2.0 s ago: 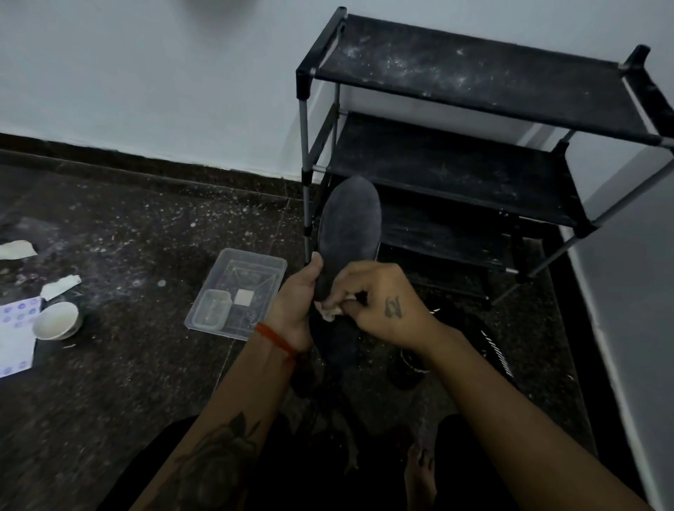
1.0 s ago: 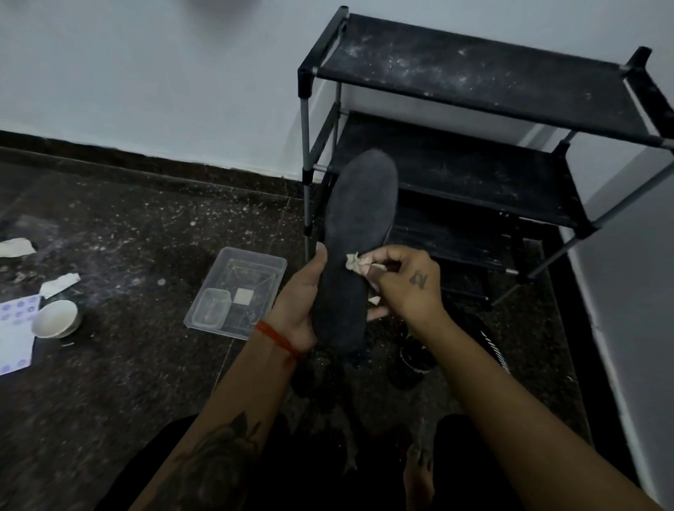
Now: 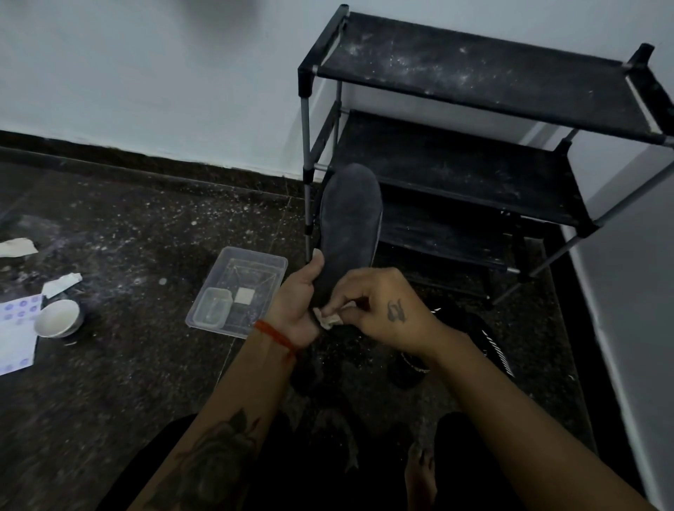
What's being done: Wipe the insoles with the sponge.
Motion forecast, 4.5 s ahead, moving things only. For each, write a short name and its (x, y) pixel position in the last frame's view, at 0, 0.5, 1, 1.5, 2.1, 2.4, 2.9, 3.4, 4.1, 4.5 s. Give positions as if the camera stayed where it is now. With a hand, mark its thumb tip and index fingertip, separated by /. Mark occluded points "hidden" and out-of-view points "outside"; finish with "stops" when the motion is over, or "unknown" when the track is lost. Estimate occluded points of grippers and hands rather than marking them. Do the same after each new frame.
dark grey insole: (347, 244) (358, 241) (351, 250) (349, 251) (352, 254) (353, 248) (352, 256) (353, 291) (331, 331) (332, 335)
crumpled off-white sponge wipe: (329, 318) (362, 256) (343, 307) (350, 311) (350, 301) (334, 318) (395, 241) (373, 280) (343, 323) (345, 328)
left hand: (322, 252)/(357, 265) (332, 250)/(370, 257) (327, 254)/(364, 262) (325, 252)/(362, 262) (327, 251)/(365, 262) (328, 253)/(352, 246) (338, 270)/(345, 247) (346, 314)/(337, 294) (329, 349)/(320, 335) (331, 351)/(324, 342)
right hand: (339, 314)/(323, 310) (369, 261)/(365, 254) (355, 296)/(339, 297) (365, 298)/(341, 304) (368, 290)/(347, 292) (344, 311)/(327, 311) (387, 240)/(376, 239) (369, 282)/(367, 285) (340, 323)/(339, 324) (341, 325)/(340, 334)

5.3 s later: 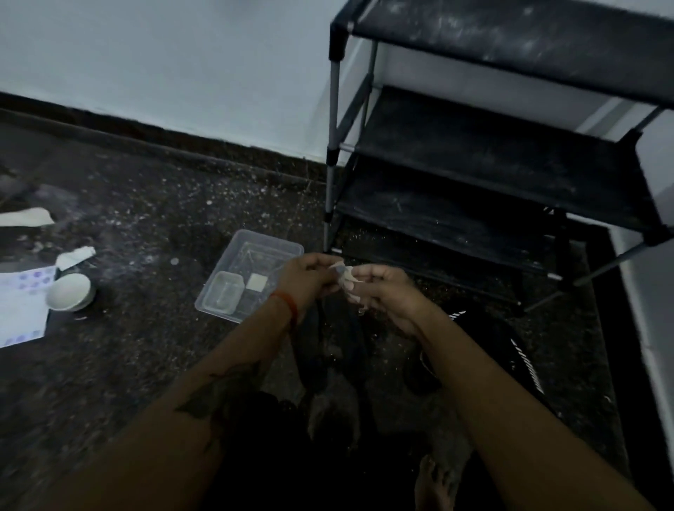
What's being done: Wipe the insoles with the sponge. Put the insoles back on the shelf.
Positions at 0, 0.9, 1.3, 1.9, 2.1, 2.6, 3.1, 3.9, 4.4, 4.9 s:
dark grey insole: (349, 337) (349, 337) (349, 337) (349, 337) (349, 337) (349, 337) (349, 337) (349, 337) (342, 328) (350, 310)
dark grey insole: (309, 346) (309, 346) (309, 346) (309, 346) (309, 346) (309, 346) (309, 346) (309, 346) (308, 334) (317, 308)
crumpled off-white sponge wipe: (344, 275) (317, 239) (290, 241) (230, 289) (223, 290) (225, 293) stops
left hand: (340, 269)/(341, 264) (306, 233)/(302, 226) (282, 235)/(290, 232) (232, 295)/(221, 285) (227, 295)/(213, 288) (218, 296)/(217, 297) (225, 287)/(209, 276) (317, 313)/(293, 296) (305, 342)/(284, 322) (306, 308)/(305, 301)
right hand: (345, 285)/(343, 273) (325, 221)/(324, 224) (300, 235)/(286, 229) (236, 286)/(230, 278) (230, 286)/(225, 279) (222, 288)/(224, 288) (228, 272)/(226, 265) (342, 305)/(355, 291) (348, 329)/(360, 306) (356, 295)/(361, 295)

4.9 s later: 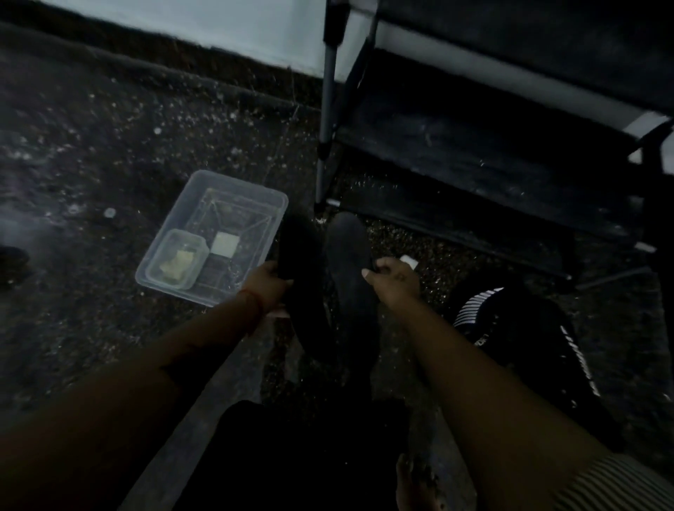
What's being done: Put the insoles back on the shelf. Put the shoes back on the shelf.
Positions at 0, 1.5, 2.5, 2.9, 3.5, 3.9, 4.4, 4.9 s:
dark grey insole: (353, 290) hidden outside stops
dark grey insole: (305, 287) outside outside outside stops
black sport shoe with white stripes (left): (480, 314) (480, 314) (480, 314) (480, 314) (480, 314) (480, 314) (478, 329) (532, 346)
black sport shoe with white stripes (right): (558, 363) (558, 363) (558, 363) (558, 363) (558, 363) (558, 363) (554, 371) (655, 426)
left hand: (290, 286)/(289, 275) outside unknown

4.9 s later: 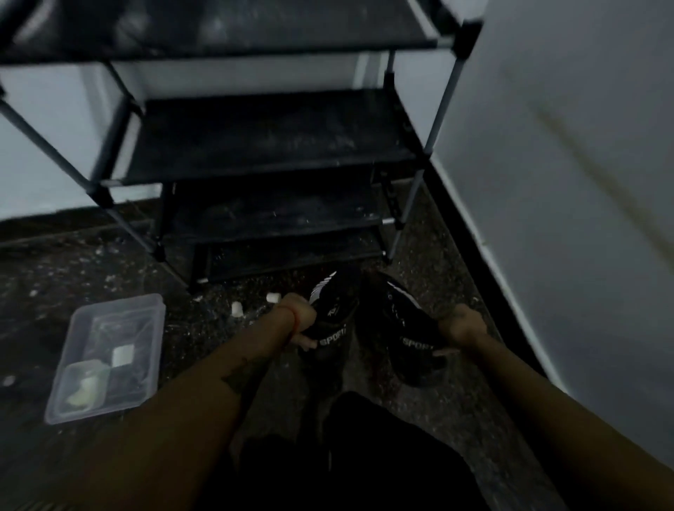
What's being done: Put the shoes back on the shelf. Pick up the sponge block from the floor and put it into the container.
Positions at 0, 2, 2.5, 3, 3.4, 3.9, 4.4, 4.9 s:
black sport shoe with white stripes (left): (331, 316) hidden outside outside outside outside outside hidden
black sport shoe with white stripes (right): (405, 327) outside outside outside outside outside outside hidden
right hand: (436, 327)/(441, 328) outside outside outside (379, 20)/outside (354, 38)/(400, 0) (293, 223)/(328, 198) (264, 279)/(284, 261)

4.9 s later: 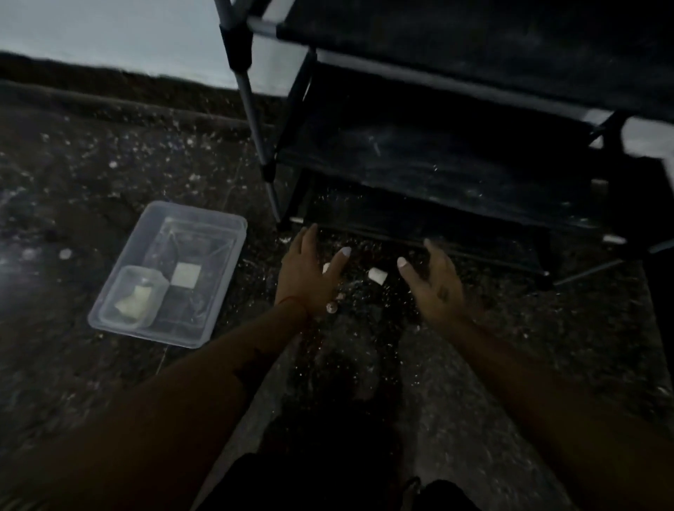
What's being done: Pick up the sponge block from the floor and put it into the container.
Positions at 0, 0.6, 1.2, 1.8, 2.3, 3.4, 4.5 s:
small white sponge block: (325, 269) (330, 268) (260, 247) (189, 265) stops
small white sponge block: (377, 276) (369, 275) (320, 259) (211, 263) (208, 276) (213, 273) (213, 273)
left hand: (346, 249)/(313, 225) (332, 265)/(322, 247) (259, 244)/(257, 236) (186, 265)/(187, 255) (188, 270)/(190, 261) (291, 306)/(290, 280) (160, 282)/(163, 269)
right hand: (400, 257)/(427, 238) (366, 277)/(361, 261) (317, 263)/(321, 247) (212, 263)/(215, 260) (202, 268)/(201, 255) (332, 313)/(326, 306) (179, 295)/(180, 287)

